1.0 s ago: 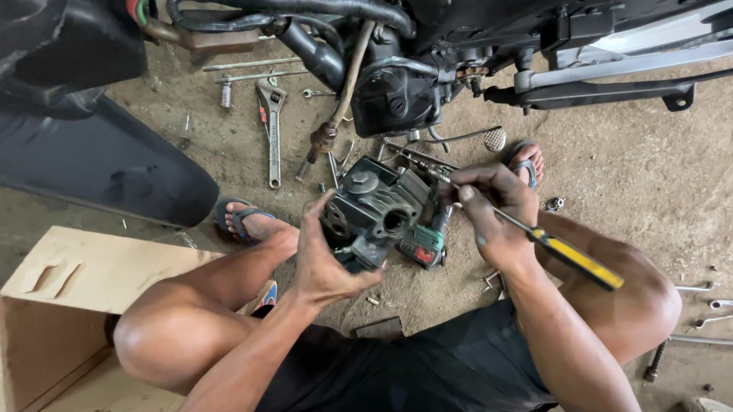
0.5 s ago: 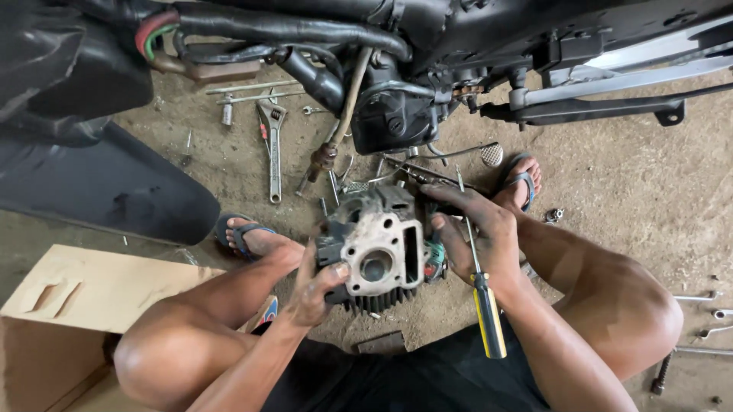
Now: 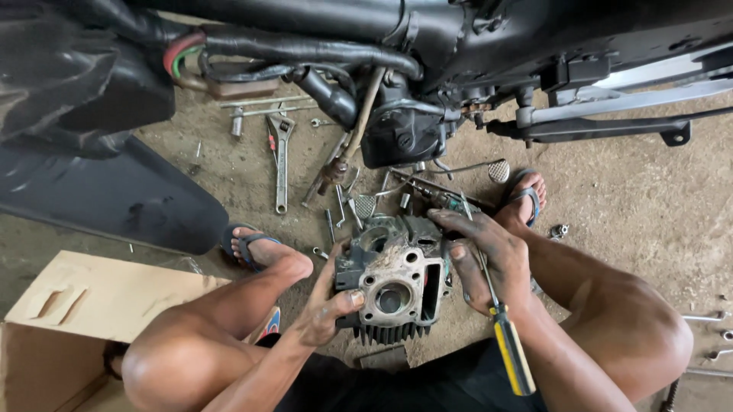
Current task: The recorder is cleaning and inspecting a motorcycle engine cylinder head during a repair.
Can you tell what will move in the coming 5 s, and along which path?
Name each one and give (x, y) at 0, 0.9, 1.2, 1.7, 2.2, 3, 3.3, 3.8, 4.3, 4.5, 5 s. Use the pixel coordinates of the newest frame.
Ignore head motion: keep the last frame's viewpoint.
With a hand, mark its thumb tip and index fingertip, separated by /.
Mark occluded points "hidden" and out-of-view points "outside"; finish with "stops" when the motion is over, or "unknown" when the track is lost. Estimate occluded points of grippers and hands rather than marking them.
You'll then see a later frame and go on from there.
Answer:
yellow and black screwdriver: (497, 307) (534, 303) (518, 308) (530, 296) (545, 288) (544, 286) (545, 291) (537, 298) (546, 288) (541, 288) (540, 286)
left hand: (355, 302)/(367, 240) (363, 288)/(357, 227) (371, 290)/(362, 231) (372, 287)/(368, 236) (377, 289)/(367, 231) (377, 288)/(371, 232) (378, 291)/(370, 237) (376, 287)/(375, 242) (375, 282)/(369, 235) (374, 282)/(366, 234) (375, 285)/(368, 243)
right hand: (453, 246)/(441, 216) (448, 265)/(456, 265) (435, 261)/(437, 260) (438, 259)/(438, 259) (451, 251)/(458, 245) (444, 261)/(460, 262) (444, 262)/(460, 262) (441, 255)/(453, 258) (452, 251)/(467, 252) (446, 252)/(458, 254) (444, 248)/(457, 253)

